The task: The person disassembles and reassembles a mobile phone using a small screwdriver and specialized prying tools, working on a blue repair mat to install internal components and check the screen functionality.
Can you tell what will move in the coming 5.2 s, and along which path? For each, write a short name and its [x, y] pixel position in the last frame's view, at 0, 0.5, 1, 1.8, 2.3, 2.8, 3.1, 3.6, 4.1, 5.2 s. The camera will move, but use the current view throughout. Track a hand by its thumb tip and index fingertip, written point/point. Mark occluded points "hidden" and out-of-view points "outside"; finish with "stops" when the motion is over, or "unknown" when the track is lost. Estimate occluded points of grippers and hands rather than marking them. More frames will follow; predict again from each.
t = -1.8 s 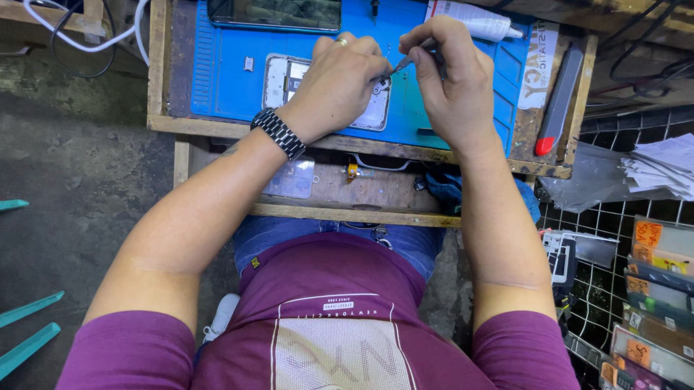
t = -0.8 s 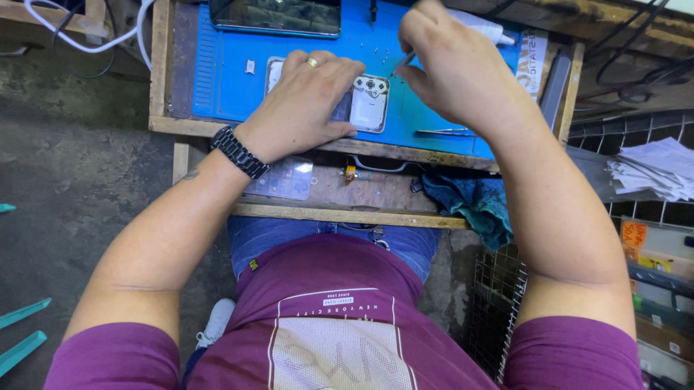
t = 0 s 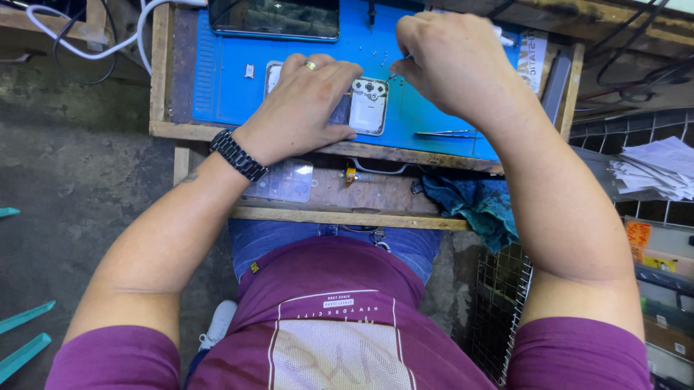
small silver screwdriver: [406, 61] [401, 60] [489, 77] [488, 108] [487, 98] [471, 94] [471, 98] [470, 101] [475, 87] [442, 89]
left hand: [351, 135]/[360, 76] [350, 134]/[360, 75] [372, 57]/[371, 60] [408, 76]/[396, 81] [396, 63]/[386, 61] [371, 56]/[368, 56] [368, 46]/[367, 47] [380, 50]/[374, 51] [387, 41]/[377, 38] [366, 62]/[373, 78]
right hand: [397, 69]/[420, 57] [399, 72]/[412, 47] [482, 82]/[493, 78] [486, 109]/[498, 112] [480, 96]/[505, 98] [463, 94]/[482, 93] [461, 98]/[482, 92] [463, 101]/[482, 97] [466, 87]/[498, 85] [426, 91]/[476, 80]

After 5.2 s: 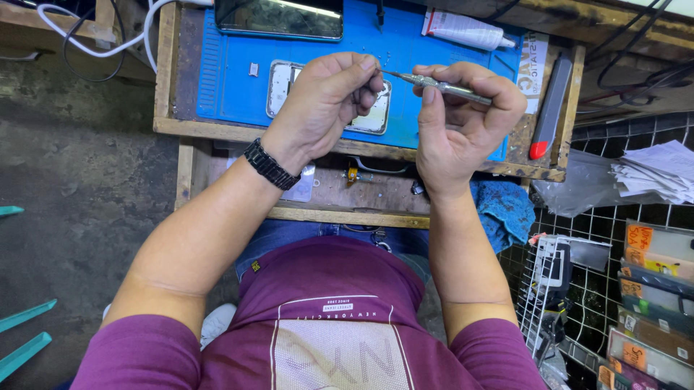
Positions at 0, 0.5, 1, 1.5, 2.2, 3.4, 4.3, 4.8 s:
small silver screwdriver: [442, 88] [442, 92] [440, 91] [439, 92] [431, 67] [388, 61] [377, 61] [369, 55]
left hand: [367, 60]/[374, 76] [368, 62]/[373, 76] [369, 63]/[376, 79] [372, 67]/[378, 81] [363, 64]/[367, 80] [341, 87]/[358, 79] [338, 88]/[355, 77] [340, 115]/[342, 66]
right hand: [427, 89]/[476, 78] [426, 94]/[474, 88] [424, 93]/[471, 88] [417, 93]/[463, 85] [412, 72]/[455, 45] [375, 67]/[394, 33] [363, 71]/[382, 59] [364, 63]/[383, 50]

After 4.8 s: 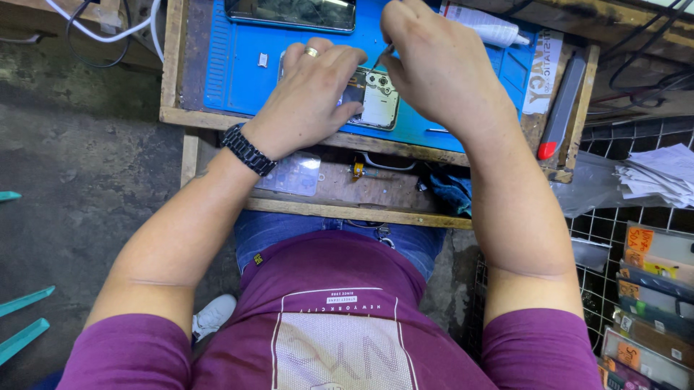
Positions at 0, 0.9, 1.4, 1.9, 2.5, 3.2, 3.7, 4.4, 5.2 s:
small silver screwdriver: [390, 49] [382, 53] [383, 53] [394, 52] [484, 68] [463, 66] [460, 74] [410, 80] [391, 85]
left hand: [355, 109]/[360, 60] [353, 119]/[357, 66] [353, 121]/[356, 71] [348, 96]/[352, 71] [394, 51]/[385, 54] [388, 80]/[385, 86] [384, 82]/[381, 87] [366, 100]/[373, 97] [358, 104]/[368, 98]
right hand: [385, 58]/[405, 45] [378, 56]/[395, 45] [376, 66]/[392, 43] [390, 58]/[399, 43] [482, 72]/[498, 75] [443, 74]/[507, 41] [436, 85]/[496, 58] [400, 89]/[422, 56] [386, 95]/[389, 75]

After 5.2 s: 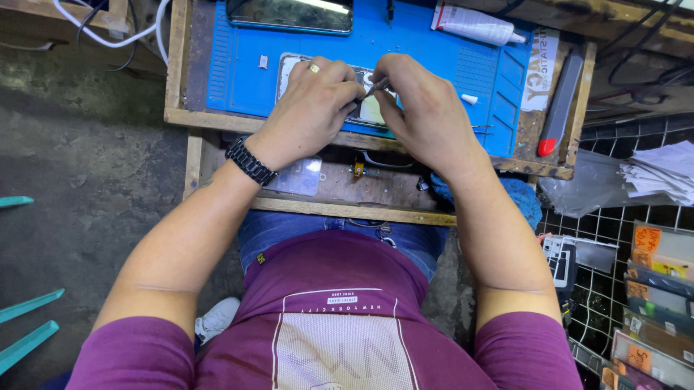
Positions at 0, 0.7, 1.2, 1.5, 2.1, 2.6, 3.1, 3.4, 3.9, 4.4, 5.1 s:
small silver screwdriver: [383, 83] [384, 80] [375, 89] [376, 91] [376, 94] [377, 95] [376, 86] [375, 87] stops
left hand: [351, 103]/[361, 97] [334, 118]/[343, 67] [324, 122]/[335, 68] [324, 122]/[336, 68] [326, 123]/[335, 70] [326, 123]/[335, 70] [325, 123]/[334, 72] stops
right hand: [378, 94]/[380, 74] [374, 90]/[390, 78] [379, 93]/[385, 87] [385, 103]/[382, 99] [386, 100]/[383, 94] [386, 101]/[384, 95] [374, 94]/[387, 83] [379, 110]/[379, 106] [376, 94]/[385, 86] [376, 98]/[388, 90] [364, 97]/[383, 83]

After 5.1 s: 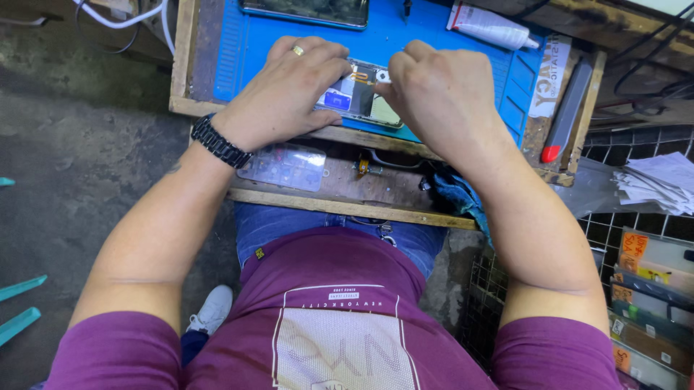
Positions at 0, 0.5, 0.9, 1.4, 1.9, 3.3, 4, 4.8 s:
light green smartphone with back cover removed: [346, 90] [348, 90] [347, 88] [344, 88] [342, 91] [382, 57] stops
small silver screwdriver: [388, 90] [387, 90] [392, 87] [398, 83] [404, 80] [440, 81] [449, 95] [442, 102]
left hand: [336, 120]/[348, 73] [337, 118]/[350, 70] [335, 120]/[351, 70] [342, 122]/[357, 66] [341, 120]/[352, 68] [337, 45]/[397, 46] stops
right hand: [380, 95]/[401, 83] [382, 91]/[407, 77] [385, 84]/[403, 81] [383, 90]/[404, 80] [398, 83]/[410, 73] [417, 99]/[418, 70] [421, 107]/[432, 78] [415, 110]/[426, 83]

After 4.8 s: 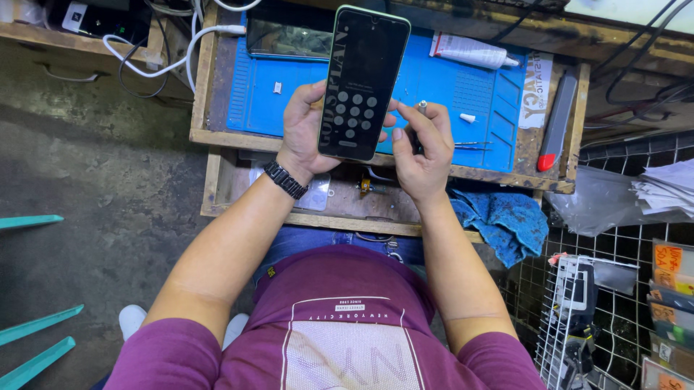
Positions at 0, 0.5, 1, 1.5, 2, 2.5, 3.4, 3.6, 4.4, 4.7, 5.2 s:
light green smartphone with back cover removed: [362, 85] [359, 83] [356, 85] [355, 87] [386, 84] [354, 71] [346, 76] [345, 76] [346, 70] [344, 67] [349, 74]
small silver screwdriver: [419, 121] [417, 122] [416, 124] [416, 127] [442, 136] [417, 113] [409, 118] [409, 118] [420, 115] [411, 128] [397, 146]
left hand: [319, 79]/[375, 80] [317, 78]/[376, 77] [314, 77]/[373, 75] [314, 78]/[371, 77] [350, 72]/[402, 83] [316, 61]/[367, 65] [307, 67]/[361, 69] [307, 67]/[361, 69] [305, 66]/[364, 67] [299, 71]/[360, 69] [309, 70]/[361, 64]
right hand: [396, 131]/[401, 106] [396, 130]/[401, 105] [397, 132]/[400, 107] [395, 131]/[399, 106] [422, 140]/[429, 115] [396, 121]/[397, 92] [388, 122]/[389, 96] [387, 123]/[388, 95] [397, 100]/[401, 60] [268, 203]/[211, 170] [369, 143]/[371, 112]

